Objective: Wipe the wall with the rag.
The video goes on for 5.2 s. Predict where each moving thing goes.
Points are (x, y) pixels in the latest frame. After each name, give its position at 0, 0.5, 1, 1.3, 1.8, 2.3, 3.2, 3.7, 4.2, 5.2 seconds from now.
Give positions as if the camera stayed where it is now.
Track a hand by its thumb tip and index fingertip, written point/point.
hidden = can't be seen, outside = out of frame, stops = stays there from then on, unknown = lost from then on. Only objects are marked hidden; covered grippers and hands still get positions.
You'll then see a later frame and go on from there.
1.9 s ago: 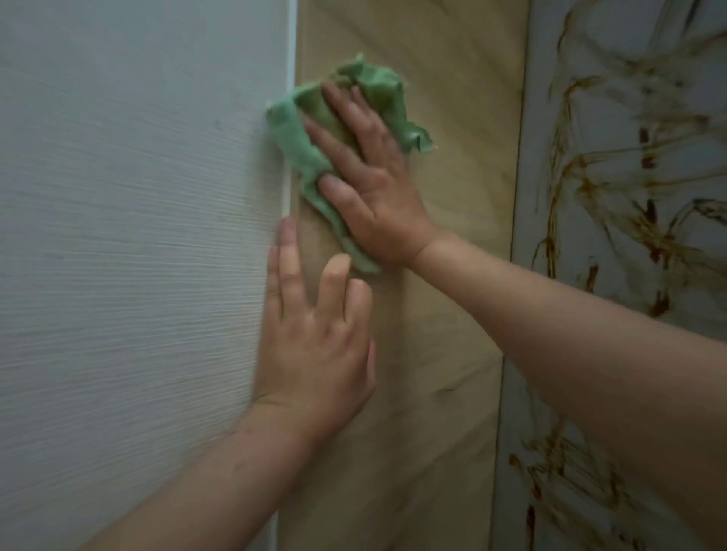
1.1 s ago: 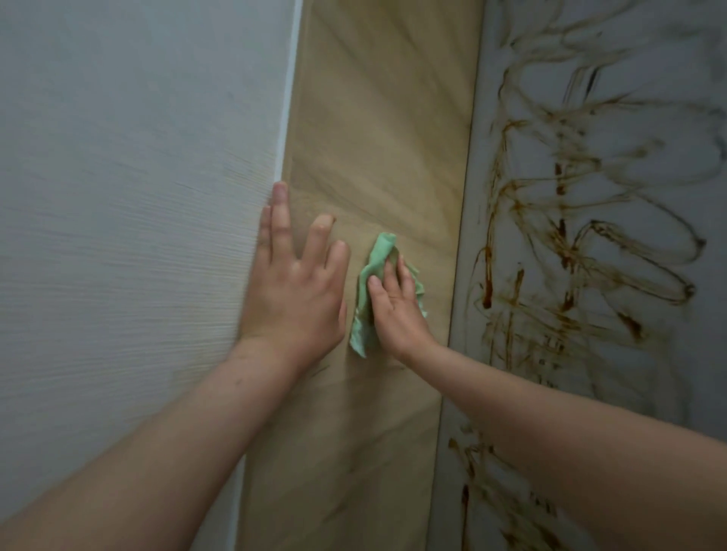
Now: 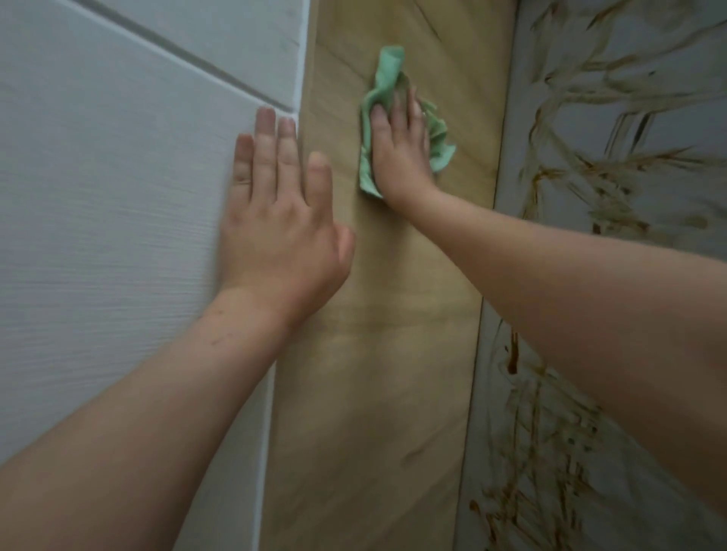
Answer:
green rag: (392, 105) (386, 84) (399, 137) (447, 260) (475, 274) (456, 152) (520, 326) (443, 436) (478, 485) (513, 471)
left hand: (335, 221)/(302, 145) (353, 206)/(328, 121) (357, 207)/(333, 119) (356, 205)/(329, 120) (355, 208)/(330, 121) (359, 212)/(333, 125) (524, 366)/(506, 324) (399, 444)/(437, 408) (406, 472)/(471, 435) (502, 500)/(503, 498)
right hand: (377, 114)/(395, 88) (376, 100)/(386, 67) (383, 159)/(398, 125) (449, 255)/(464, 258) (476, 275)/(482, 281) (455, 144)/(469, 152) (507, 266)/(479, 303) (463, 414)/(469, 393) (460, 493)/(469, 447) (528, 385)/(516, 395)

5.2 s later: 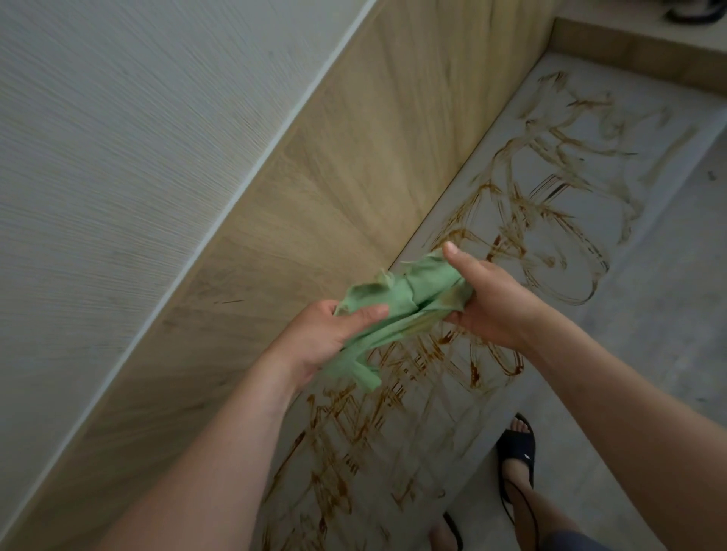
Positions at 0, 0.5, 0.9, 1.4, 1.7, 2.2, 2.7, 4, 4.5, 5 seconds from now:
green rag: (398, 304) (413, 293) (446, 288) (447, 272) (440, 283) (454, 273) (445, 172) (435, 127) (409, 234) (420, 202)
left hand: (388, 308)/(380, 323) (342, 280)/(360, 293) (363, 349)/(367, 346) (399, 239)/(443, 249) (412, 245)/(426, 251) (421, 252)/(427, 272) (364, 103)/(370, 108) (412, 51)/outside (405, 65)/(434, 3) (411, 58)/outside
right hand: (439, 250)/(418, 273) (468, 244)/(454, 250) (487, 229)/(477, 234) (475, 241)/(472, 245) (481, 267)/(490, 289) (489, 238)/(433, 235) (491, 145)/(447, 147) (427, 127)/(450, 127) (405, 239)/(403, 246) (419, 197)/(430, 201)

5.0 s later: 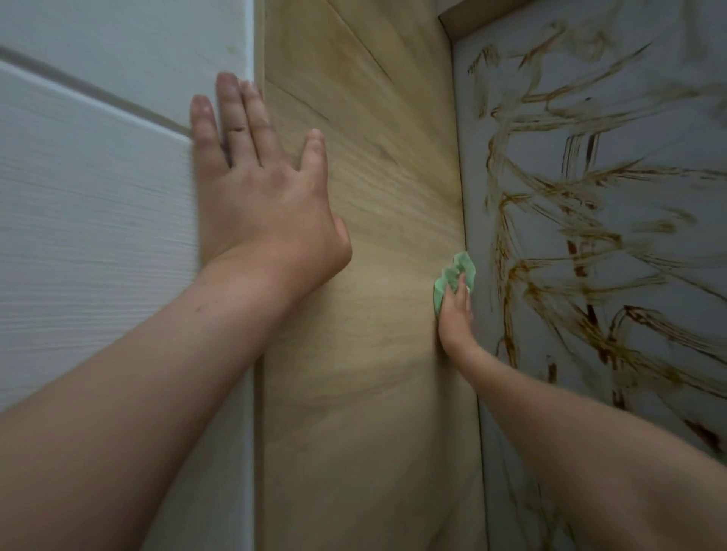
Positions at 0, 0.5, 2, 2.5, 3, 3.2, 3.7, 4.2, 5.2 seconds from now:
green rag: (454, 278) (415, 245) (378, 132) (423, 129) (451, 145) (459, 197) (455, 165) (436, 107) outside
left hand: (335, 195)/(318, 115) (334, 193)/(316, 114) (308, 54)/(278, 0) (333, 30)/outside (337, 37)/outside (333, 39)/outside (335, 32)/outside (334, 40)/outside (316, 23)/outside
right hand: (450, 278)/(463, 267) (404, 244)/(433, 227) (355, 126)/(374, 135) (407, 119)/(428, 130) (447, 143)/(458, 158) (454, 195)/(462, 212) (451, 153)/(465, 184) (431, 109)/(437, 116) outside

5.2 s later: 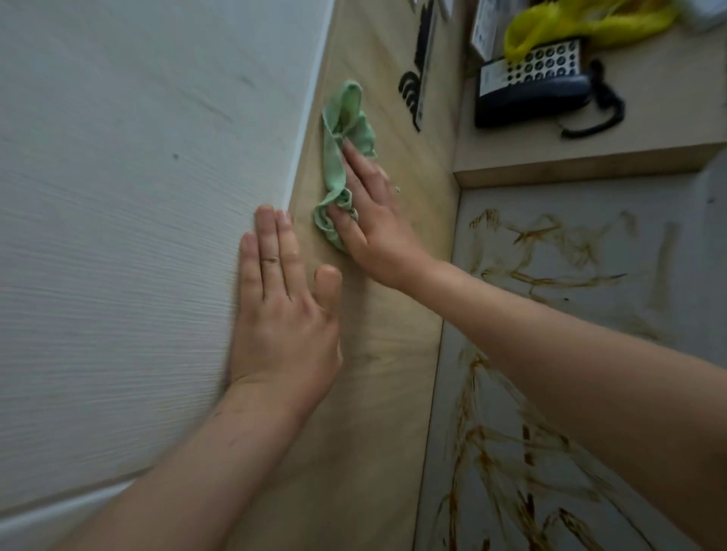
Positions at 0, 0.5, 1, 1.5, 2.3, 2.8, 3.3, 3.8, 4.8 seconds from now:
green rag: (343, 153) (346, 164) (336, 166) (393, 205) (384, 69) (384, 1) (405, 127) (432, 204) (428, 225)
left hand: (326, 295)/(300, 256) (323, 301)/(311, 282) (318, 297)/(306, 275) (327, 301)/(315, 231) (345, 172)/(310, 70) (344, 167)/(313, 71) (348, 166)/(313, 72) (358, 162)/(313, 69) (365, 162)/(313, 66)
right hand: (332, 206)/(341, 155) (313, 191)/(353, 138) (304, 197)/(341, 139) (359, 196)/(386, 209) (366, 88)/(379, 65) (367, 13)/outside (390, 124)/(403, 123) (423, 193)/(435, 207) (426, 215)/(424, 218)

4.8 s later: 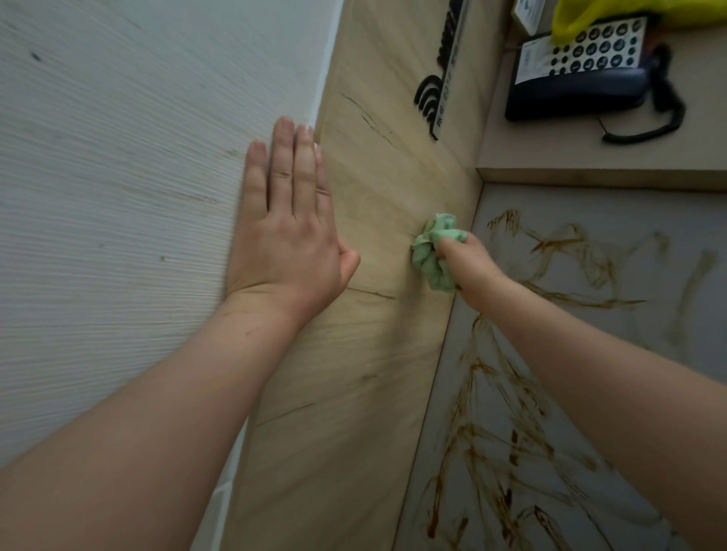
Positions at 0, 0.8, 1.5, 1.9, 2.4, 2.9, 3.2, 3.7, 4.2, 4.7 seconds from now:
green rag: (435, 250) (429, 242) (441, 152) (444, 183) (460, 262) (450, 280) (410, 178) (446, 321) (403, 256) (407, 64)
right hand: (433, 243)/(433, 239) (435, 239)/(433, 230) (425, 163)/(446, 142) (428, 206)/(439, 175) (454, 277)/(459, 271) (448, 277)/(456, 275) (378, 220)/(397, 181) (438, 322)/(441, 327) (384, 282)/(403, 246) (390, 81)/(408, 46)

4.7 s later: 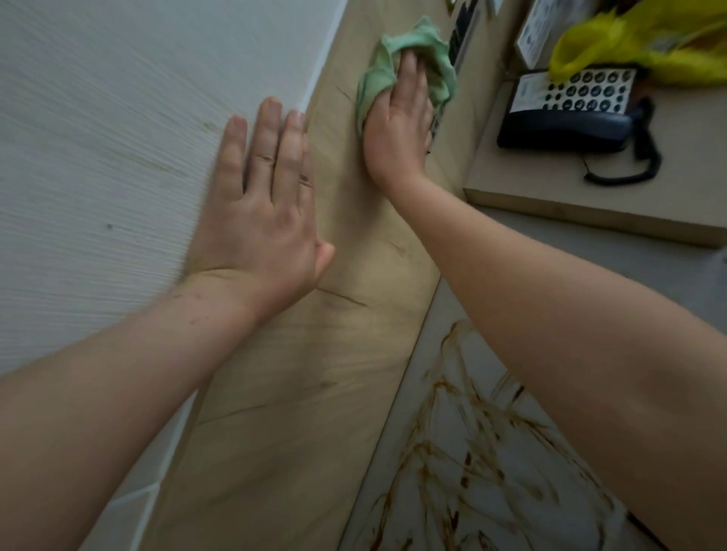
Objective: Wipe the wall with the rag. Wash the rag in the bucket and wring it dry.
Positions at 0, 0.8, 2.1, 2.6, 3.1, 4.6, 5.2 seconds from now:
green rag: (407, 70) (324, 250) outside hidden hidden hidden hidden
left hand: (331, 224)/(298, 121) (205, 437)/(172, 377) outside unknown
right hand: (388, 84)/(410, 54) (281, 311)/(315, 252) outside unknown

